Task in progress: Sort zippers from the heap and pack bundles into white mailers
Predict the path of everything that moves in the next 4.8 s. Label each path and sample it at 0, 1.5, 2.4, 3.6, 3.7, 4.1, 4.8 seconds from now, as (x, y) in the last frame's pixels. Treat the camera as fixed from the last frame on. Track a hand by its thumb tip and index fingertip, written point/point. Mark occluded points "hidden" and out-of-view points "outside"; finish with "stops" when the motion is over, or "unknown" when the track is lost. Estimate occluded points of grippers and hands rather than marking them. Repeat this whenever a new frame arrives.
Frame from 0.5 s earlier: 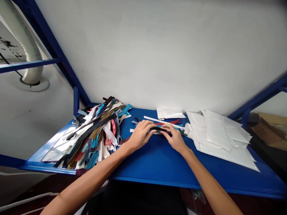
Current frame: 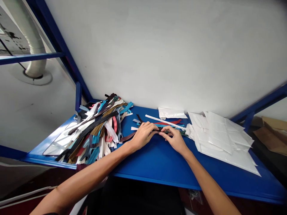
black zipper: (158, 132) (158, 135) (159, 133) (142, 141) (142, 142) (137, 138) (176, 121)
left hand: (158, 131)/(158, 131) (158, 130)/(162, 128) (158, 134)/(162, 133) (171, 154)/(171, 153) (172, 158)/(173, 151) (168, 146)/(169, 132) (161, 135)/(161, 136)
right hand: (160, 132)/(161, 132) (157, 132)/(158, 136) (158, 133)/(159, 135) (155, 147)/(150, 137) (156, 147)/(151, 142) (156, 146)/(153, 146) (180, 120)/(181, 121)

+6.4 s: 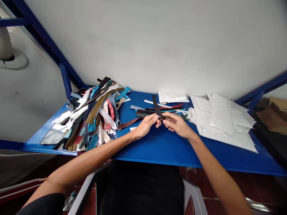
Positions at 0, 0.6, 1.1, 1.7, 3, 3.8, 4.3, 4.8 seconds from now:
black zipper: (157, 109) (160, 109) (158, 110) (160, 109) (159, 110) (167, 132) stops
bundle of assorted colored zippers: (156, 112) (156, 112) (156, 112) (156, 112) (156, 112) (162, 112) stops
left hand: (161, 115)/(158, 124) (163, 121)/(156, 130) (156, 117)/(152, 127) (147, 106)/(143, 114) (150, 105)/(153, 108) (135, 120)/(135, 120) (151, 117)/(150, 118) (159, 124)/(158, 102)
right hand: (162, 121)/(158, 117) (161, 123)/(162, 125) (158, 123)/(160, 126) (172, 110)/(173, 113) (169, 109)/(169, 113) (180, 117)/(181, 118) (172, 114)/(168, 115) (167, 118)/(164, 107)

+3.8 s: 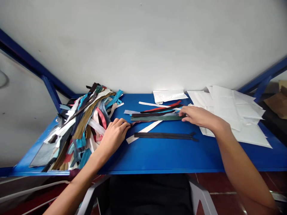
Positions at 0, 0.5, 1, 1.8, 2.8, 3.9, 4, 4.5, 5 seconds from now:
bundle of assorted colored zippers: (157, 115) (158, 115) (158, 115) (156, 119) (166, 111) outside outside (221, 200) (172, 177)
white padded mailer: hidden hidden hidden hidden hidden hidden (213, 113) (181, 125) (148, 142)
left hand: (130, 126)/(131, 126) (147, 121)/(147, 122) (157, 127)/(153, 103) (148, 118)/(151, 118) (167, 98)/(166, 89) (230, 126)/(232, 122) (233, 122)/(230, 122) (165, 139)/(161, 131) (137, 173)/(123, 156)
right hand: (179, 118)/(180, 117) (169, 114)/(166, 116) (165, 120)/(161, 107) (161, 125)/(159, 116) (163, 103)/(153, 108) (236, 212)/outside (234, 211)/outside (200, 165)/(184, 154) (152, 160)/(168, 164)

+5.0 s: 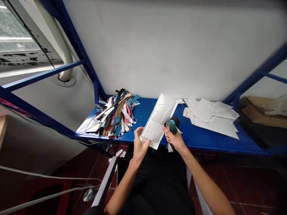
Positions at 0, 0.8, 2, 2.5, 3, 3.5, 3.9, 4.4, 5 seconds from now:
bundle of assorted colored zippers: (171, 131) (171, 136) (171, 145) (170, 146) (167, 143) (169, 145) (164, 141) (164, 149) (166, 143)
white padded mailer: (159, 120) (157, 127) (152, 113) (161, 111) (154, 109) (147, 107) (157, 113) (151, 113) (149, 113)
left hand: (151, 137)/(144, 128) (152, 131)/(165, 131) (155, 119)/(159, 118) (166, 129)/(162, 121) unknown
right hand: (161, 128)/(169, 135) (164, 137)/(167, 139) (162, 142)/(168, 145) (163, 142)/(163, 147) (164, 132)/(161, 142) (165, 132)/(161, 142) (157, 141)/(159, 145) (162, 135)/(160, 137) (164, 134)/(162, 134)

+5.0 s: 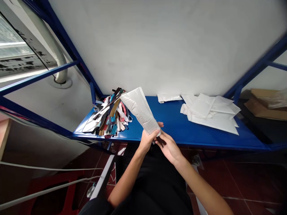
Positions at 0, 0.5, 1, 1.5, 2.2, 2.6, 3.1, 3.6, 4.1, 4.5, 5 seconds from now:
white padded mailer: (142, 112) (141, 116) (141, 120) (134, 119) (149, 115) (161, 118) (160, 120) (155, 97) (149, 97) stops
left hand: (161, 130)/(160, 124) (166, 132)/(163, 126) (152, 122)/(151, 118) (146, 115)/(145, 112) (158, 119)/(152, 113) (156, 104)/(156, 102) (154, 106)/(157, 104) (140, 96)/(141, 95) (139, 101)/(140, 100) (141, 98)/(141, 98) (126, 95)/(124, 99)
right hand: (157, 132)/(156, 132) (159, 133)/(159, 131) (166, 129)/(156, 126) (164, 132)/(156, 122) (161, 106)/(160, 105) (159, 102)/(159, 102) (159, 105)/(160, 106) (155, 87)/(155, 89) (139, 100)/(137, 97) (160, 105)/(156, 101) (155, 109)/(150, 107)

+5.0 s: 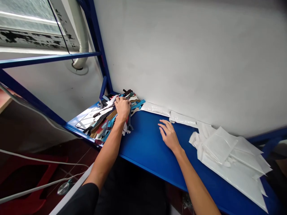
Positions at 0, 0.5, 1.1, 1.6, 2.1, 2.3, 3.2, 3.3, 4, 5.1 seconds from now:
brown zipper: hidden (120, 110) (143, 123) (174, 115) (165, 117) (166, 117) stops
left hand: (134, 100)/(131, 103) (142, 96)/(142, 99) (165, 124)/(167, 124) (163, 118)/(167, 115) (96, 121)/(87, 110) (96, 119)/(88, 107) (96, 116)/(83, 102) (96, 116)/(84, 104) (85, 107)/(85, 109) (86, 106)/(84, 108)
right hand: (161, 128)/(156, 124) (153, 132)/(147, 129) (171, 121)/(168, 122) (178, 125)/(181, 122) (164, 126)/(163, 123) (165, 126)/(164, 123) (164, 125)/(163, 123) (164, 125)/(163, 123) (165, 125)/(164, 122) (165, 124)/(166, 123)

